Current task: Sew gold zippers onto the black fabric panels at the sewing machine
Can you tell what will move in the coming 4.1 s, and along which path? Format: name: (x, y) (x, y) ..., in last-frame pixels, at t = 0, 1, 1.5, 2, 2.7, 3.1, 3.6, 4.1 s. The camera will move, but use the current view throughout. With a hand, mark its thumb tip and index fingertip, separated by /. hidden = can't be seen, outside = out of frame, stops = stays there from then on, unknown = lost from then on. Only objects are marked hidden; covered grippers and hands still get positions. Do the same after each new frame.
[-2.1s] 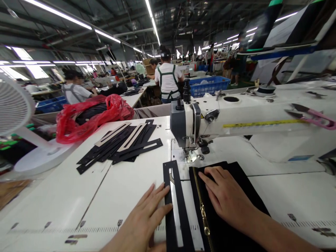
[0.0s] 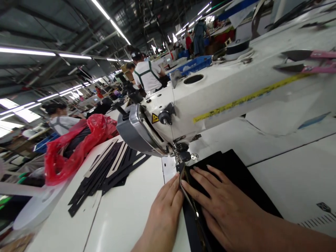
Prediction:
black fabric panel with gold zipper: (228, 200) (225, 193) (226, 198) (229, 197) (215, 170) (213, 169) (214, 176) (215, 182)
black slotted zipper facing strip: (194, 209) (194, 205) (194, 207) (195, 206) (189, 188) (188, 187) (190, 190) (193, 197)
left hand: (183, 199)/(188, 182) (184, 194)/(189, 181) (181, 196)/(186, 181) (183, 197)/(189, 183) (181, 176)/(184, 168) stops
right hand: (202, 209)/(182, 183) (209, 202)/(184, 183) (205, 202)/(181, 182) (209, 203)/(185, 183) (202, 181)/(182, 166) stops

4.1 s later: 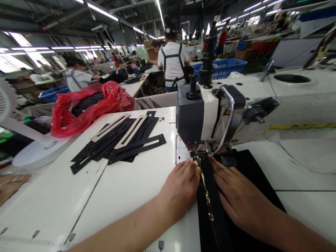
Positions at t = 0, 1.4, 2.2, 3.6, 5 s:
black fabric panel with gold zipper: (240, 196) (241, 182) (235, 169) (238, 176) (229, 158)
black slotted zipper facing strip: (209, 202) (207, 187) (205, 171) (205, 177) (204, 160)
left hand: (200, 176)/(204, 169) (200, 179)/(204, 174) (193, 175)/(202, 169) (198, 195)/(203, 187) (197, 166)/(199, 167)
right hand: (218, 188)/(202, 167) (219, 190)/(203, 171) (208, 173)/(202, 167) (225, 200)/(207, 188) (217, 162)/(209, 164)

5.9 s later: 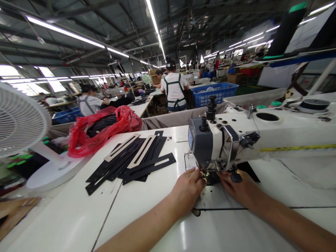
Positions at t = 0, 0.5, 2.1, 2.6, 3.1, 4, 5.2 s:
black fabric panel with gold zipper: (231, 172) (231, 171) (251, 202) (261, 208) (255, 207) (250, 207) (251, 203)
black slotted zipper facing strip: (211, 176) (211, 177) (251, 194) (237, 179) (235, 179) (242, 179) (242, 173)
left hand: (206, 184)/(207, 184) (205, 180)/(205, 182) (226, 251)/(229, 249) (267, 246)/(269, 220) (212, 199)/(213, 193) (205, 187)/(208, 187) (205, 183)/(208, 182)

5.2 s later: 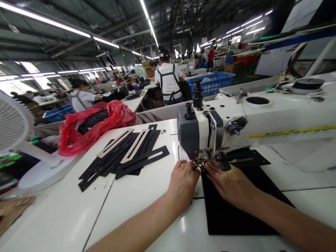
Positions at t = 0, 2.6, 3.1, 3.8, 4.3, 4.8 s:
black fabric panel with gold zipper: (242, 189) (239, 186) (243, 188) (253, 209) (247, 222) (243, 214)
black slotted zipper facing strip: (234, 161) (233, 164) (247, 186) (258, 213) (253, 218) (254, 212)
pink thread snips: outside outside outside outside (221, 209) (220, 185)
left hand: (198, 173)/(200, 172) (197, 179)/(205, 165) (208, 194)/(213, 186) (201, 188)/(207, 191) (197, 199)/(200, 203) (179, 186)/(184, 189)

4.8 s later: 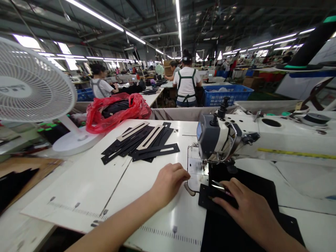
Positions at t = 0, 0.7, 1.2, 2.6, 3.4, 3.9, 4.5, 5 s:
black fabric panel with gold zipper: (239, 213) (234, 215) (228, 218) (154, 209) (164, 209) (164, 209) (164, 209) (163, 207)
black slotted zipper facing strip: (249, 213) hidden hidden outside outside outside outside outside
pink thread snips: (223, 188) (223, 196) (222, 187) (159, 240) outside outside outside outside
left hand: (187, 179)/(191, 182) (207, 199)/(205, 202) (198, 200)/(203, 199) outside outside outside outside outside
right hand: (218, 197)/(220, 191) (225, 199)/(218, 187) (219, 192)/(214, 183) outside/(154, 231) outside/(164, 246) outside (169, 251)/outside outside

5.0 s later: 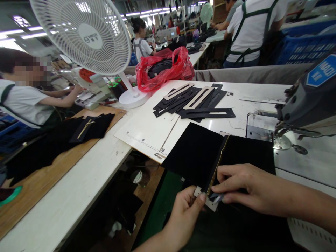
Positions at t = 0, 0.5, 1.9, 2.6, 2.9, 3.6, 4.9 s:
right hand: (225, 197)/(218, 201) (224, 197)/(216, 201) (222, 196)/(214, 196) (222, 194)/(214, 195) (221, 194)/(215, 195) (221, 195)/(211, 197) (216, 197)/(215, 194)

